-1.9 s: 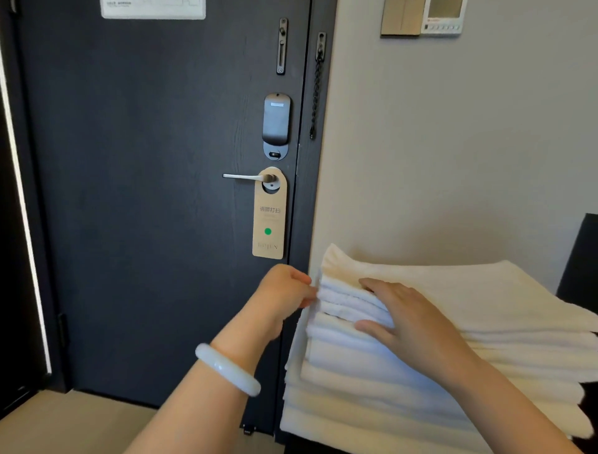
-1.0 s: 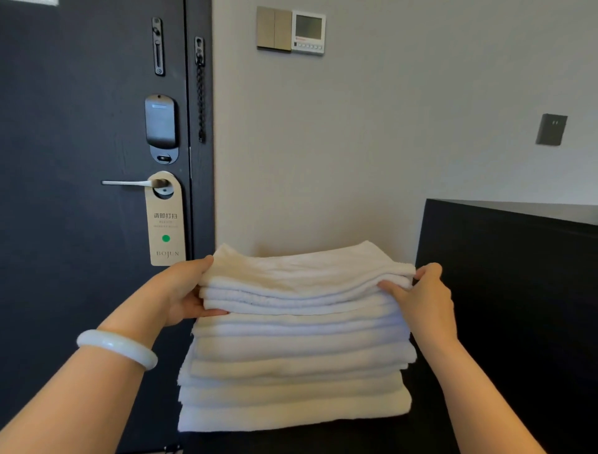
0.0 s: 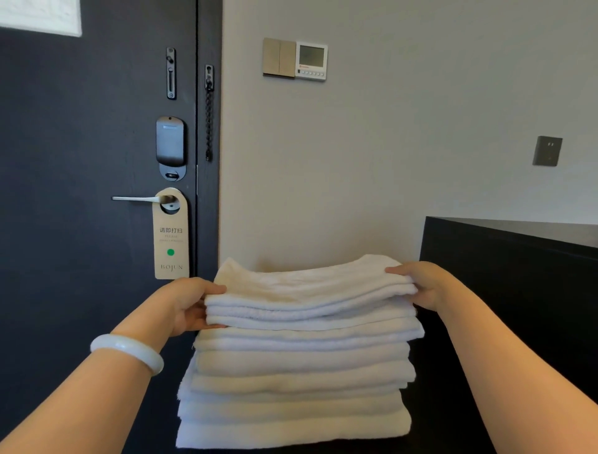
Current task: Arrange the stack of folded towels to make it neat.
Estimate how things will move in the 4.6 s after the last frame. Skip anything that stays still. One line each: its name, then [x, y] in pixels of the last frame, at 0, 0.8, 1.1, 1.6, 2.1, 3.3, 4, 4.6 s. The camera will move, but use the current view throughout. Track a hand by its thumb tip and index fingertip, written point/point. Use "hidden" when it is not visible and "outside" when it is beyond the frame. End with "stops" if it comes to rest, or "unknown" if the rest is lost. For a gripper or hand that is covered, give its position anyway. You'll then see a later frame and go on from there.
left hand: [227, 298]/[224, 300] [231, 291]/[228, 300] [230, 291]/[223, 303] [229, 292]/[230, 296] [217, 303]/[218, 308] [204, 290]/[222, 332] [217, 309]/[229, 331] [230, 309]/[240, 320]
right hand: [384, 279]/[387, 284] [389, 290]/[393, 292] [388, 295]/[395, 300] [305, 288]/[309, 272] [279, 333]/[275, 287] [274, 355]/[279, 290] [377, 397]/[383, 385] [350, 370]/[339, 363]

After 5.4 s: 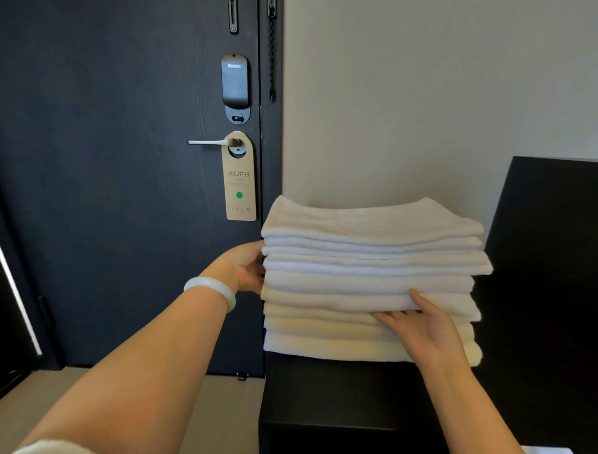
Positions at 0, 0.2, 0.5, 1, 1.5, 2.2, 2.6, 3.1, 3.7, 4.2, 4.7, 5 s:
stack of folded white towels: [372, 279] [370, 279] [370, 281] [367, 280] [365, 281] [361, 280] [357, 281] [355, 281] [352, 282] [349, 279] [359, 281] [367, 279]
left hand: [288, 244]/[287, 254] [283, 240]/[286, 251] [289, 237]/[302, 250] [323, 226]/[318, 194] [355, 281]/[351, 239] [337, 337]/[348, 299] [359, 372]/[397, 333] [398, 343]/[393, 306] [400, 334]/[398, 310] [396, 332]/[397, 309] [385, 341]/[380, 321] [251, 296]/[250, 284]
right hand: [406, 287]/[407, 276] [402, 290]/[405, 280] [407, 293]/[415, 284] [381, 275]/[388, 223] [373, 286]/[386, 245] [423, 348]/[417, 295] [467, 313]/[468, 306] [493, 268]/[460, 293] [457, 257]/[446, 259] [459, 254]/[452, 246] [472, 268]/[468, 275] [475, 298]/[461, 302]

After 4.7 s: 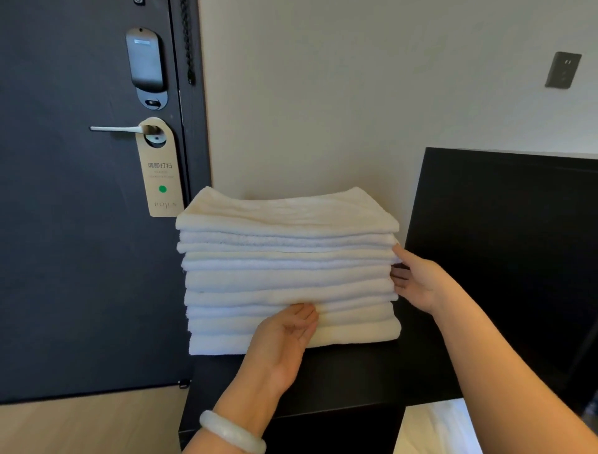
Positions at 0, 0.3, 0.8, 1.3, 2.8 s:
stack of folded white towels: [290, 271] [300, 269] [297, 270] [318, 270] [318, 270]
left hand: [310, 327]/[308, 308] [166, 298]/[167, 285] [192, 268]/[218, 271] [203, 205]/[203, 202] [270, 235]/[257, 214]
right hand: [388, 249]/[386, 256] [392, 277]/[381, 282] [381, 285]/[379, 287] [431, 209]/[429, 189] [356, 231]/[363, 212]

